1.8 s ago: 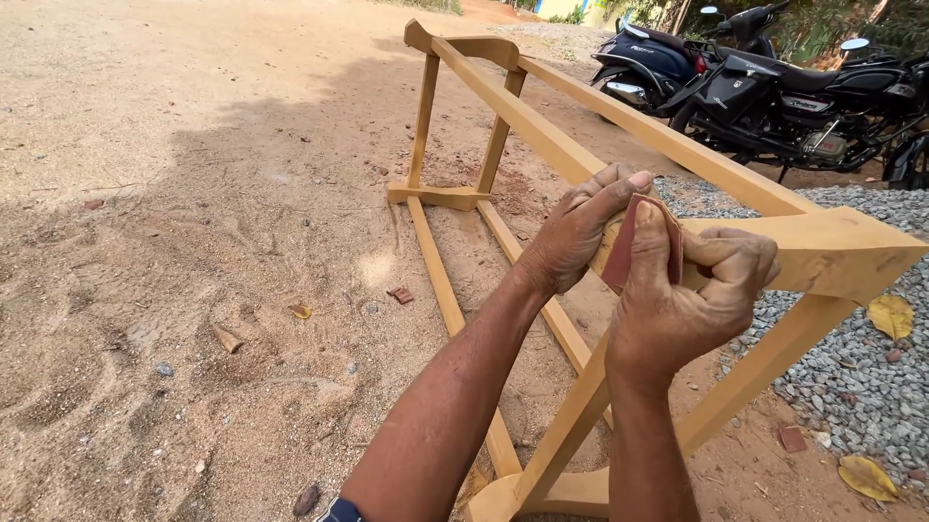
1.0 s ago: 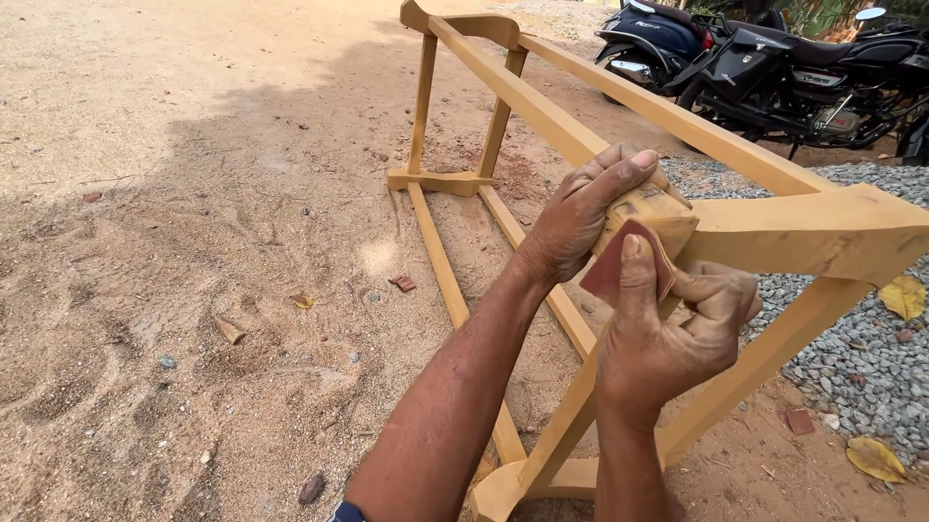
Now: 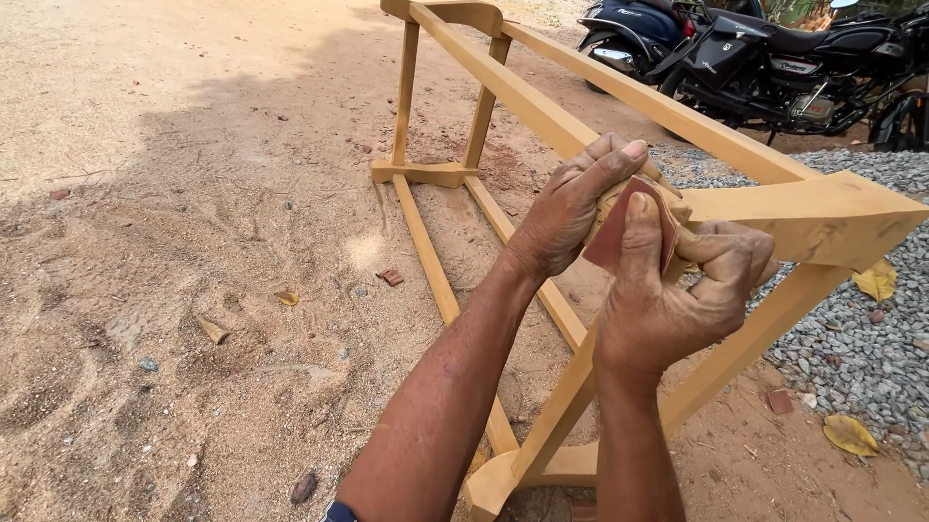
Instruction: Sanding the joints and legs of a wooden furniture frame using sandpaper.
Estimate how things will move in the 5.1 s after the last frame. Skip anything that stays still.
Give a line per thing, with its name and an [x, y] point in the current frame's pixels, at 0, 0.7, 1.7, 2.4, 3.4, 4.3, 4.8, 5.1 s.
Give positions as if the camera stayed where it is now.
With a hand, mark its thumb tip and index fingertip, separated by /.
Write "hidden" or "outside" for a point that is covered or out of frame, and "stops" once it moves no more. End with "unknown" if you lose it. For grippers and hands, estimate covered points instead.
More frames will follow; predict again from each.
folded reddish-brown sandpaper: [631, 228] [616, 238] [677, 227] [658, 235] [633, 298] [666, 247] [621, 300] [640, 273]
left hand: [633, 146]/[651, 174] [623, 147]/[648, 157] [622, 148]/[637, 167] [615, 149]/[632, 167] [618, 157]/[645, 162] [615, 156]/[637, 173] stops
right hand: [638, 204]/[656, 263] [620, 210]/[640, 264] [687, 195]/[707, 261] [666, 204]/[689, 261] [642, 271]/[668, 311] [674, 221]/[691, 275] [630, 286]/[645, 330] [650, 257]/[662, 303]

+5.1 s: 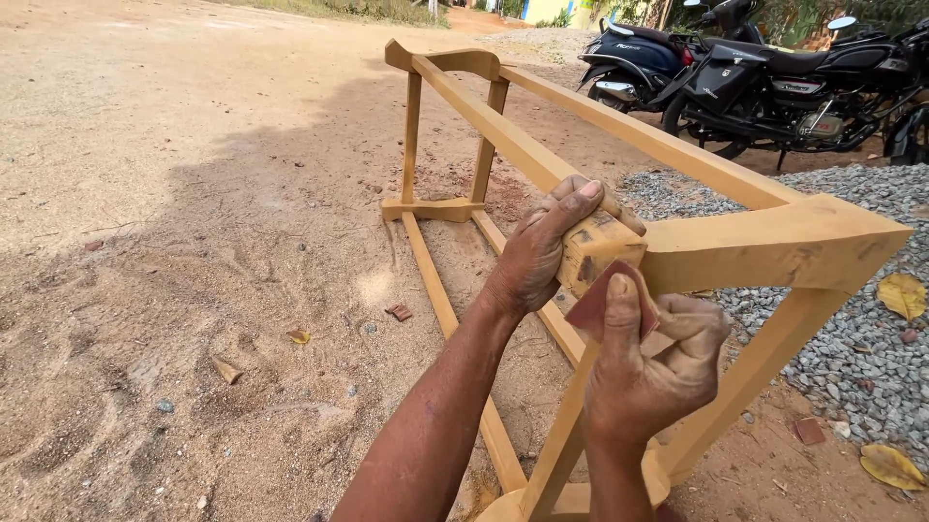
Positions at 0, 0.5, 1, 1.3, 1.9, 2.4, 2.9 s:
folded reddish-brown sandpaper: [611, 302] [618, 302] [619, 256] [622, 268] [583, 323] [604, 265] [592, 307]
left hand: [587, 186]/[611, 203] [591, 184]/[616, 203] [590, 192]/[615, 201] [590, 192]/[611, 205] [591, 190]/[623, 213] [592, 195]/[629, 222] [594, 191]/[630, 217]
right hand: [620, 286]/[635, 332] [623, 282]/[638, 318] [625, 229]/[646, 284] [626, 241]/[646, 299] [589, 307]/[606, 350] [606, 235]/[637, 297] [596, 290]/[623, 344]

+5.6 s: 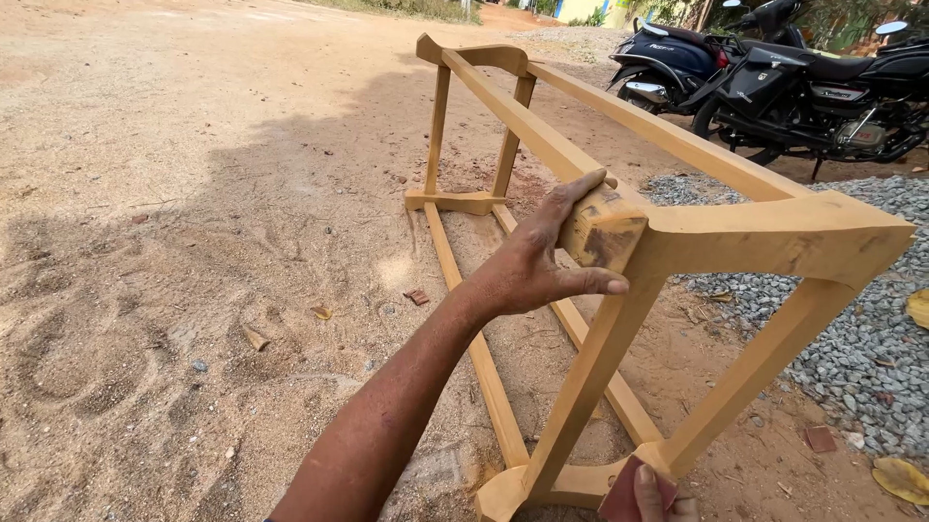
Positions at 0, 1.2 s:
folded reddish-brown sandpaper: [636, 492] [740, 321]
left hand: [621, 297]/[599, 172] [746, 209]/[713, 155]
right hand: [647, 467]/[646, 448] [753, 301]/[764, 291]

